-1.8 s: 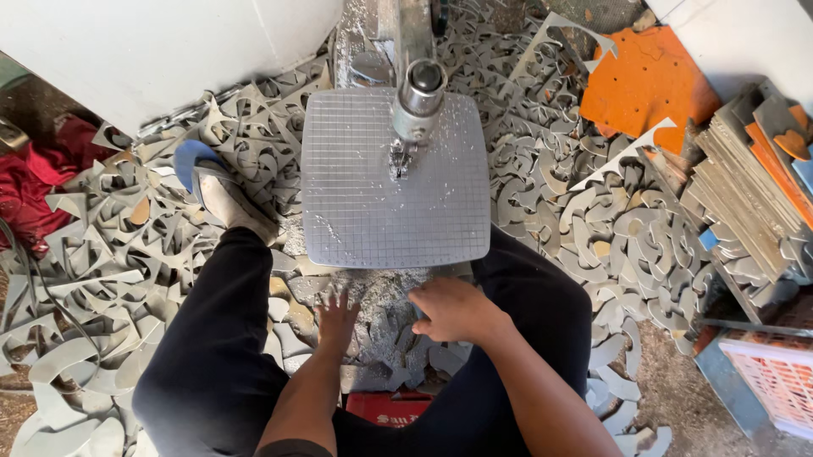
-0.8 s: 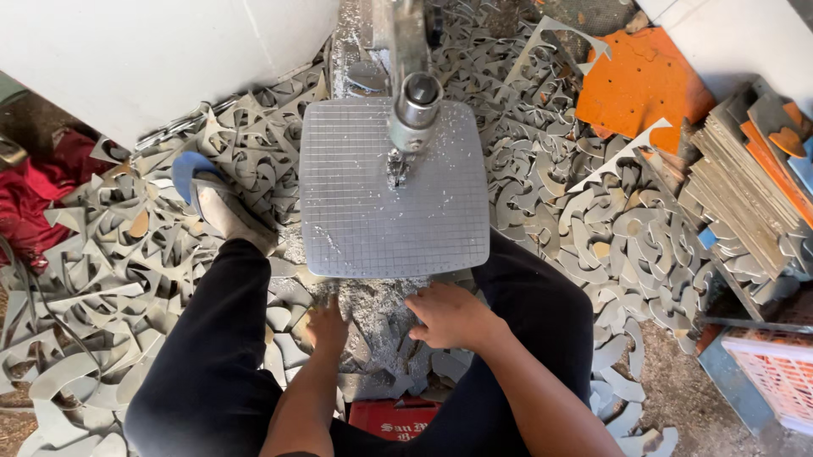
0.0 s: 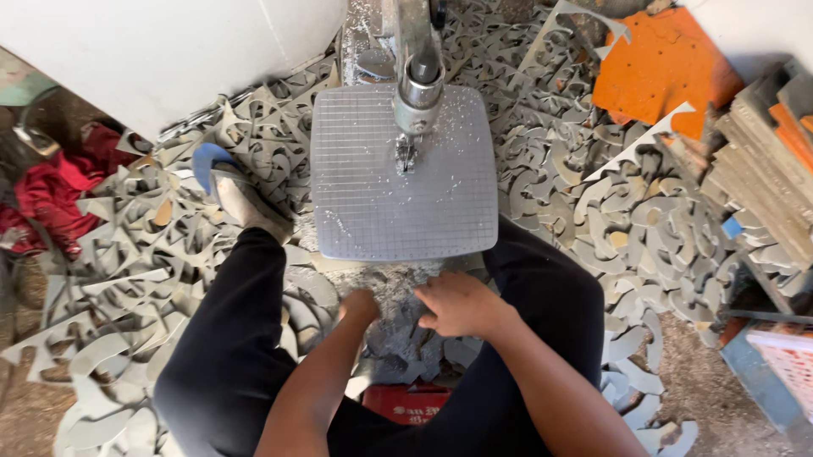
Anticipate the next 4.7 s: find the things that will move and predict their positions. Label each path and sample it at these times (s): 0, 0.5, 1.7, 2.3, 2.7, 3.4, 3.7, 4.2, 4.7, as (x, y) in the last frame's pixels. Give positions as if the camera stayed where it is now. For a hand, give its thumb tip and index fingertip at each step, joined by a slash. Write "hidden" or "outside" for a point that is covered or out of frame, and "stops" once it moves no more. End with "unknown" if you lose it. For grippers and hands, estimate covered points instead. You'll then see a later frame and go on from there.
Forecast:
gray flat sheet piece: hidden (414, 300) (446, 262) (417, 215) (419, 199) (416, 182) stops
left hand: (379, 311)/(370, 296) (406, 283)/(398, 271) (429, 269)/(443, 264) (398, 239)/(383, 197) (393, 221)/(384, 211) (396, 208)/(381, 198) (396, 207)/(381, 198) (397, 204)/(380, 193) (393, 200)/(380, 188)
right hand: (425, 325)/(430, 300) (439, 285)/(442, 252) (435, 330)/(426, 281) (441, 248)/(431, 188) (453, 217)/(446, 179) (447, 198)/(442, 163) stops

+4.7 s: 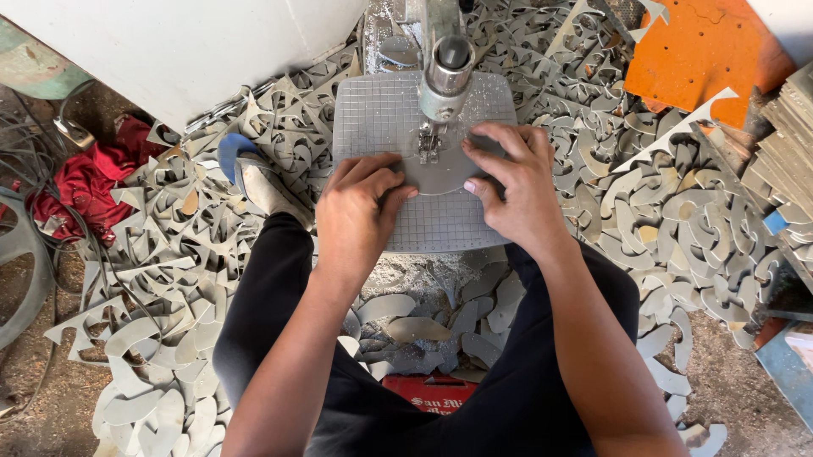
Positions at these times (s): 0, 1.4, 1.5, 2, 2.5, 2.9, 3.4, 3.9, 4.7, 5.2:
left hand: (414, 192)/(401, 179) (405, 177)/(391, 146) (431, 186)/(391, 146) (441, 187)/(391, 127) (439, 186)/(393, 121) (435, 184)/(397, 115) (425, 182)/(404, 119) (431, 194)/(410, 134) (419, 181)/(418, 125) (425, 198)/(405, 142)
right hand: (468, 186)/(464, 151) (449, 196)/(470, 181) (447, 195)/(468, 182) (464, 213)/(481, 172) (457, 209)/(479, 174) (451, 211)/(479, 182) (433, 214)/(472, 188) (446, 217)/(469, 187) (422, 213)/(455, 141) (420, 213)/(452, 137)

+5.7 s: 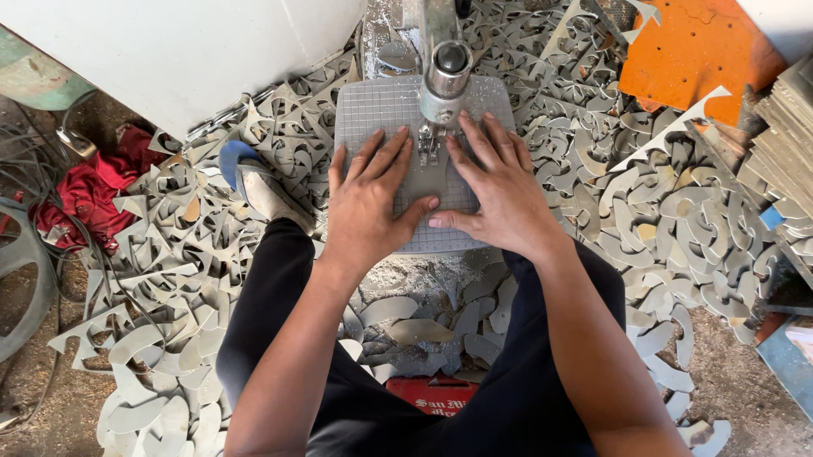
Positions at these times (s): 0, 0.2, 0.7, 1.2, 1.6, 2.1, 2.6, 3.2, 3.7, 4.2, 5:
gray flat sheet piece: (431, 166) (431, 163) (432, 156) (433, 149) (433, 145) (433, 141) (433, 136) (432, 133) (430, 130) (427, 129) (380, 98)
left hand: (435, 206)/(407, 141) (429, 203)/(406, 142) (425, 199)/(406, 142) (422, 192)/(405, 142) (420, 186)/(405, 141) (419, 181)/(403, 138) (417, 176)/(403, 134) (416, 173)/(414, 140) (415, 168)/(417, 134) (415, 163)/(418, 130) (385, 143)/(375, 124)
right hand: (433, 227)/(453, 142) (432, 225)/(454, 140) (430, 221)/(456, 140) (430, 218)/(457, 139) (429, 214)/(458, 138) (429, 208)/(458, 136) (428, 206)/(461, 133) (427, 204)/(454, 139) (429, 201)/(454, 141) (427, 197)/(455, 137) (461, 201)/(486, 191)

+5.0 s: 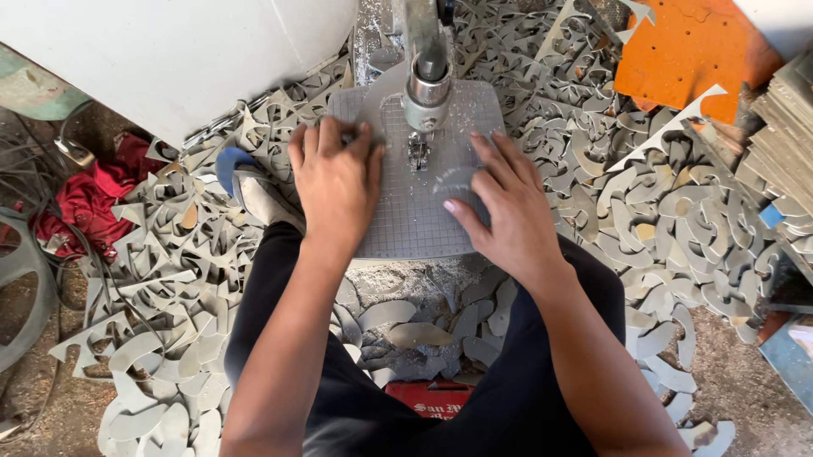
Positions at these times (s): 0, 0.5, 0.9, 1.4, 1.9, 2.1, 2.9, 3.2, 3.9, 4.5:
gray flat sheet piece: (371, 104) (367, 190) hidden hidden hidden hidden hidden hidden hidden hidden
gray sheet piece with yellowish stain: (420, 335) (420, 335) (420, 335) hidden hidden hidden (402, 209) (440, 225) (433, 201) (432, 199)
left hand: (377, 149)/(366, 130) (409, 259)/(390, 257) (409, 277)/(385, 286) (433, 349)/(428, 334) (430, 334)/(430, 325) (441, 343)/(442, 335) (409, 224)/(415, 209) (418, 252)/(409, 241) (409, 236)/(426, 216) (411, 225)/(395, 187)
right hand: (454, 205)/(479, 194) (433, 273)/(424, 225) (499, 272)/(494, 248) (455, 329)/(466, 314) (448, 321)/(461, 303) (460, 308)/(473, 291) (437, 241)/(453, 166) (476, 248)/(473, 202) (462, 236)/(464, 207) (463, 232)/(460, 209)

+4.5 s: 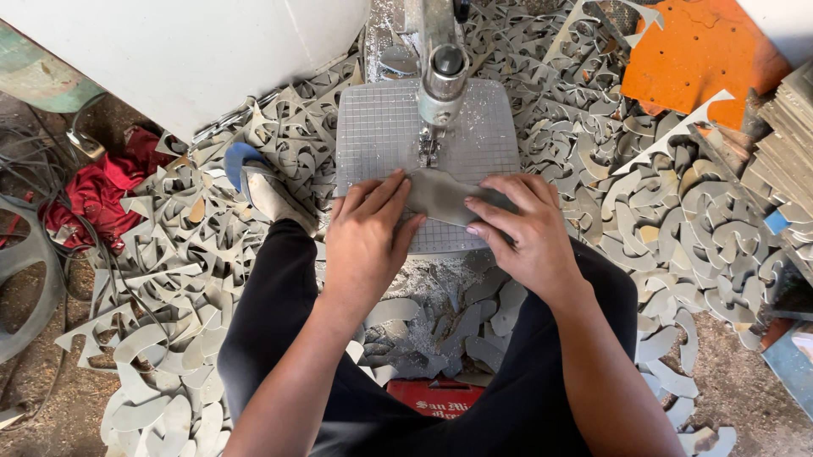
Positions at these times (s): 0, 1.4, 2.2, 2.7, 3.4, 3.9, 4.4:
gray sheet piece with yellowish stain: (440, 197) (442, 192) (438, 189) (436, 185) (435, 180) stops
left hand: (418, 221)/(404, 183) (439, 213)/(409, 173) (442, 207)/(406, 158) (444, 203)/(404, 149) (443, 202)/(404, 140) (436, 197)/(406, 132) (438, 193)/(410, 126)
right hand: (470, 230)/(467, 206) (466, 224)/(469, 203) (457, 219)/(463, 199) (448, 217)/(459, 199) (445, 214)/(464, 201) (456, 221)/(482, 197) (454, 218)/(483, 199)

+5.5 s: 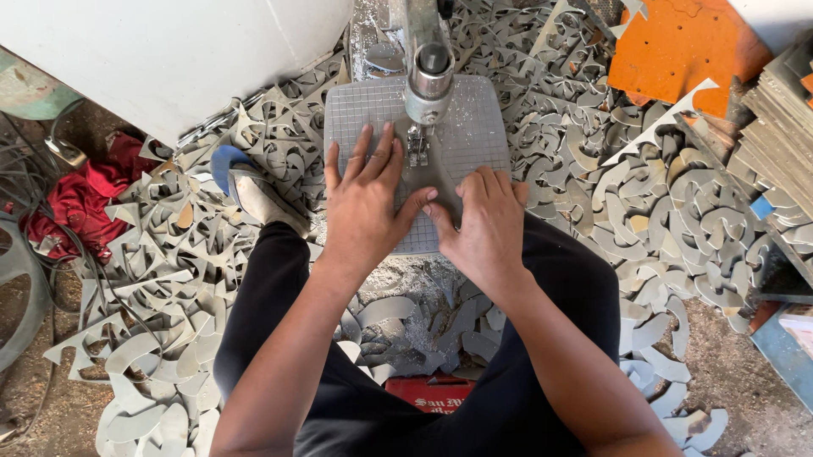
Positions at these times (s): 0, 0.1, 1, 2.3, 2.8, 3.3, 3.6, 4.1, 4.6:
gray sheet piece with yellowish stain: (424, 175) (424, 175) (425, 175) (418, 172) (414, 168) (408, 160) (406, 157) (407, 150) (410, 145)
left hand: (433, 196)/(395, 145) (429, 195)/(395, 142) (420, 193)/(405, 127) (420, 198)/(398, 155) (414, 209)/(401, 142) (403, 198)/(389, 136) (398, 194)/(378, 135) (394, 185)/(378, 153) (388, 166)/(390, 143)
right hand: (432, 210)/(459, 198) (429, 210)/(459, 197) (429, 236)/(453, 175) (394, 228)/(446, 160) (421, 229)/(453, 154) (423, 222)/(450, 157) (424, 221)/(450, 158) (425, 221)/(449, 162) (429, 224)/(444, 172)

